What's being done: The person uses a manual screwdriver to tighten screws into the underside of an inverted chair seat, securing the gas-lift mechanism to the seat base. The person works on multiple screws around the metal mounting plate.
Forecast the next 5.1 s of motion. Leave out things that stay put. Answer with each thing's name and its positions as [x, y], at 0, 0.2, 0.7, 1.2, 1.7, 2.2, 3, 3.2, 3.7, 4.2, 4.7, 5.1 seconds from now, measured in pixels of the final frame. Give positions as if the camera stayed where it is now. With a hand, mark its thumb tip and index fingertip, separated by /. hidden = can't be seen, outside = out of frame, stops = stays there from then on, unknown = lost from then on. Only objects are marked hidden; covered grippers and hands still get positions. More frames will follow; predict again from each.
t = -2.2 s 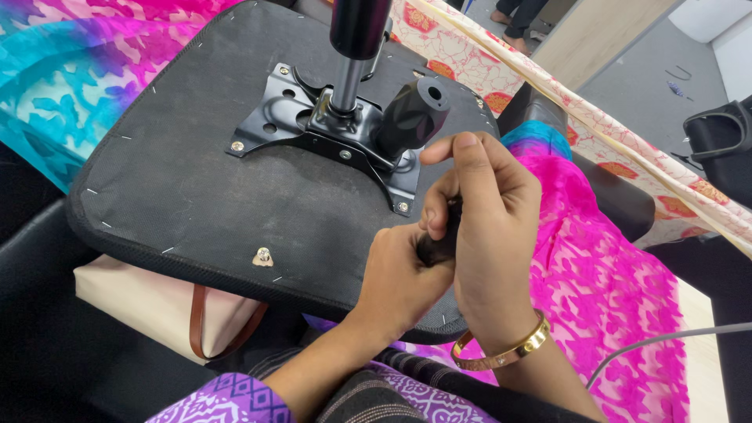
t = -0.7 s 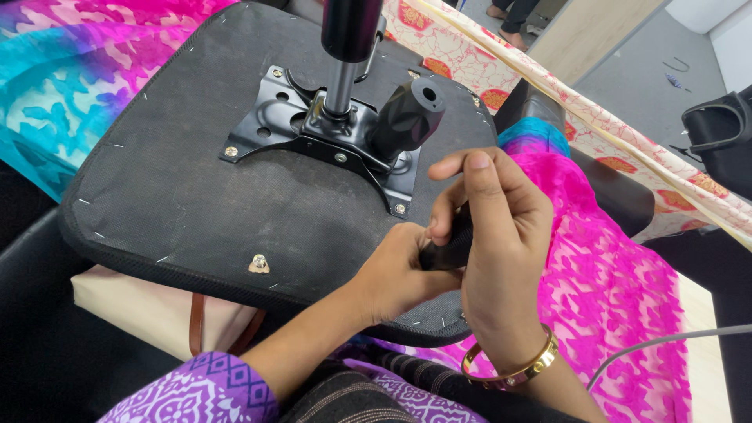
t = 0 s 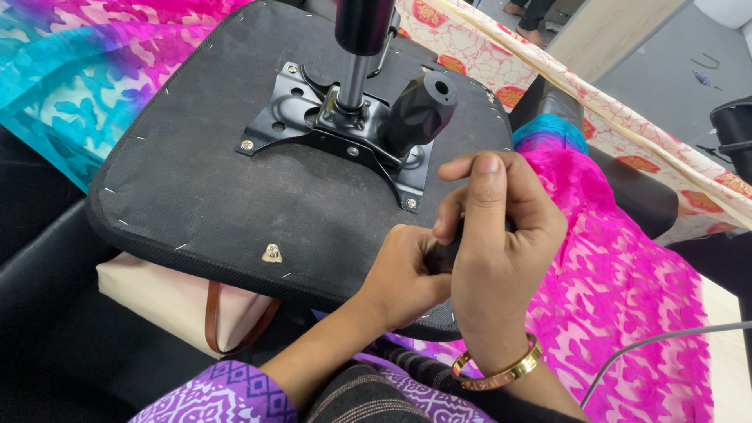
black-handled screwdriver: [447, 253] [449, 254] [459, 260] [446, 252] [446, 253] [450, 251] [447, 248] [443, 258] [436, 257] [433, 252] [460, 277] [435, 269]
left hand: [462, 280]/[432, 282] [462, 282]/[435, 284] [459, 287]/[442, 284] [456, 250]/[449, 244] [460, 258]/[462, 236] [465, 272]/[463, 236] [475, 271]/[454, 234] [476, 270]/[459, 245] [468, 278]/[458, 271] [461, 281]/[458, 272] [458, 325]/[472, 283] [474, 274]/[451, 267]
right hand: [489, 157]/[450, 178] [482, 164]/[445, 185] [444, 181]/[403, 216] [477, 144]/[441, 167] [479, 142]/[444, 168] [490, 148]/[456, 171] [475, 134]/[436, 141] [493, 147]/[460, 154] [481, 148]/[447, 157] [468, 154]/[437, 160] [417, 221]/[375, 237] [447, 153]/[416, 166]

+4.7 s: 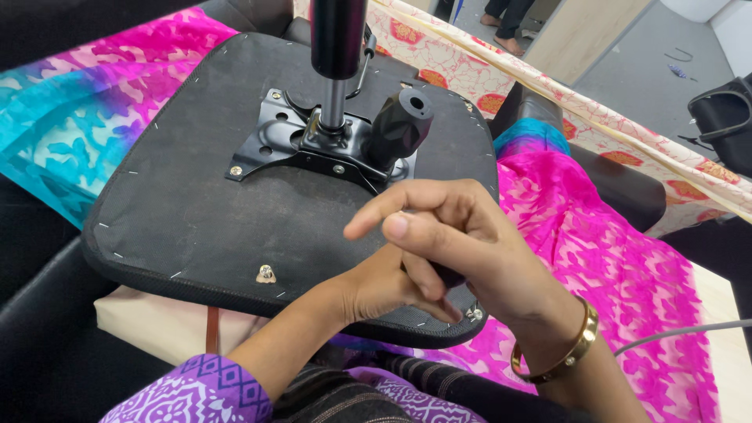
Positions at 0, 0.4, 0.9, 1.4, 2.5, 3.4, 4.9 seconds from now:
black-handled screwdriver: [444, 273] [421, 267] [425, 252] [423, 248] [420, 248] [415, 249] [431, 263]
left hand: [450, 321]/[461, 278] [460, 269]/[439, 265] [462, 276]/[441, 275] [461, 278]/[448, 274] [449, 257]/[443, 254] [448, 272]/[441, 263] [461, 295]/[454, 277]
right hand: [392, 220]/[357, 239] [420, 156]/[393, 170] [427, 152]/[403, 167] [432, 147]/[408, 161] [431, 142]/[402, 140] [433, 143]/[404, 145] [428, 178]/[389, 205]

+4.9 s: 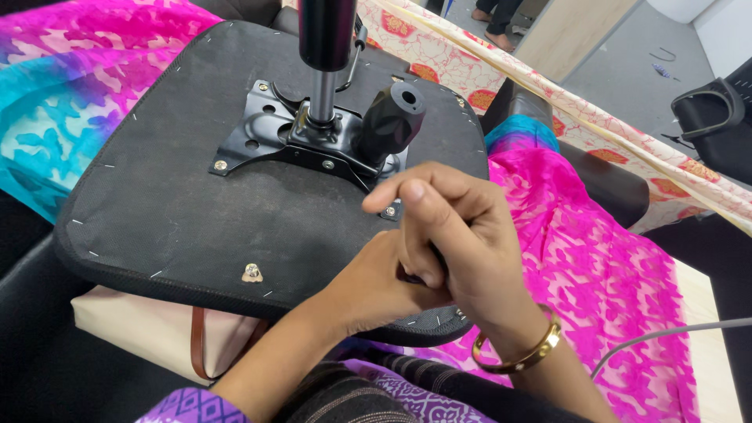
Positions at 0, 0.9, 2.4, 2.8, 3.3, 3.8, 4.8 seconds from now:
black-handled screwdriver: [421, 268] [406, 252] [432, 229] [432, 240] [416, 239] [414, 239] [417, 252]
left hand: [451, 299]/[444, 280] [427, 286]/[429, 263] [445, 274]/[446, 258] [465, 269]/[452, 254] [444, 244]/[432, 231] [444, 254]/[436, 245] [450, 263]/[434, 250]
right hand: [418, 183]/[377, 210] [430, 163]/[401, 178] [439, 138]/[421, 155] [431, 151]/[401, 180] [427, 139]/[402, 160] [432, 138]/[407, 159] [425, 140]/[402, 151]

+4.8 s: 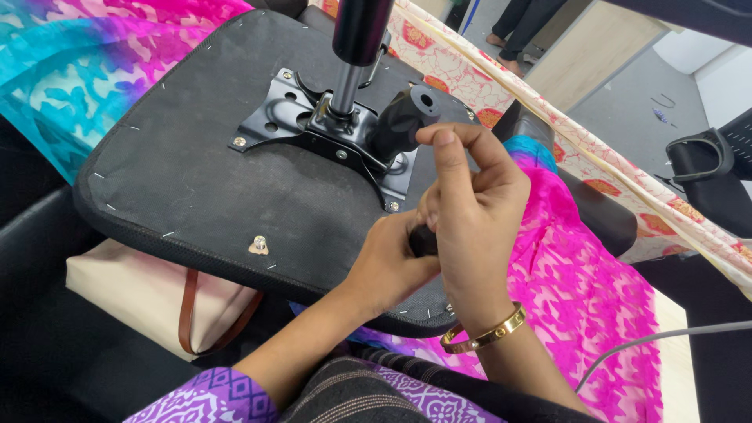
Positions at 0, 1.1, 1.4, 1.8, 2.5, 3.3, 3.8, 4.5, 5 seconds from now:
black-handled screwdriver: [423, 240] [439, 248] [423, 233] [424, 223] [421, 226] [433, 221] [445, 216] [438, 231] [437, 232]
left hand: [451, 257]/[437, 244] [434, 275]/[427, 230] [426, 269]/[412, 227] [420, 258]/[410, 230] [422, 254]/[416, 233] [433, 252]/[418, 216] [449, 253]/[461, 222] [448, 256]/[439, 231] [447, 255]/[453, 234]
right hand: [445, 132]/[422, 141] [450, 170]/[414, 181] [424, 247]/[419, 184] [414, 234]/[424, 175] [434, 245]/[429, 176] [413, 234]/[440, 180] [426, 223]/[460, 181] [425, 237]/[443, 191] [409, 243]/[438, 202]

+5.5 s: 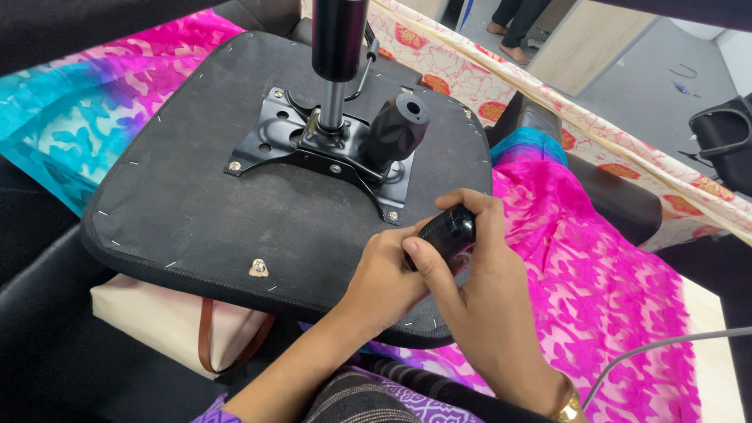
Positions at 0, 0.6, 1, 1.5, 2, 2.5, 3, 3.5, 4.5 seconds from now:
black-handled screwdriver: [441, 237] [474, 243] [598, 232] [491, 227] [504, 218] [525, 250] [485, 225] [384, 215] [311, 208]
left hand: [453, 264]/[459, 244] [385, 323]/[387, 296] [378, 302]/[379, 293] [373, 299]/[377, 283] [374, 297]/[380, 285] [340, 255]/[346, 251] [277, 253]/[268, 242] [273, 257]/[277, 251] [286, 261]/[282, 246]
right hand: [413, 246]/[451, 204] [471, 249]/[496, 199] [611, 226]/[671, 198] [481, 229]/[516, 187] [485, 212]/[542, 182] [526, 248]/[573, 214] [476, 226]/[508, 181] [373, 216]/[397, 154] [299, 211]/[334, 151]

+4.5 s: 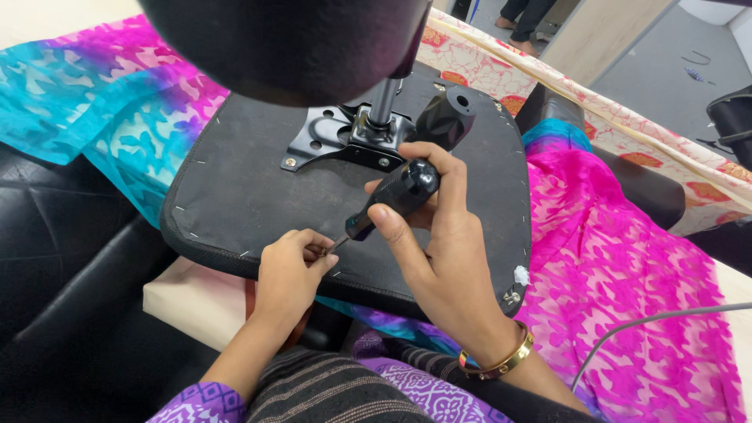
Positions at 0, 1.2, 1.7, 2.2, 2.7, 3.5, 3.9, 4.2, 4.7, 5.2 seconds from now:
black-handled screwdriver: [388, 203] [448, 198] [478, 204] [483, 204] [464, 207] [452, 199] [407, 201] [394, 202] [356, 206] [366, 204]
left hand: [334, 258]/[329, 245] [344, 242]/[368, 228] [423, 80]/[369, 40] [418, 74]/[378, 46] [417, 79]/[381, 42] [367, 155]/[350, 130] [335, 268]/[337, 258] [337, 276]/[335, 267] [347, 270]/[337, 269] [347, 272]/[337, 271]
right hand: [378, 206]/[406, 152] [447, 185]/[495, 153] [480, 191]/[524, 159] [483, 194]/[524, 159] [463, 198]/[503, 158] [449, 192]/[499, 147] [402, 197]/[450, 141] [388, 198]/[433, 143] [338, 214]/[375, 153] [355, 206]/[390, 150]

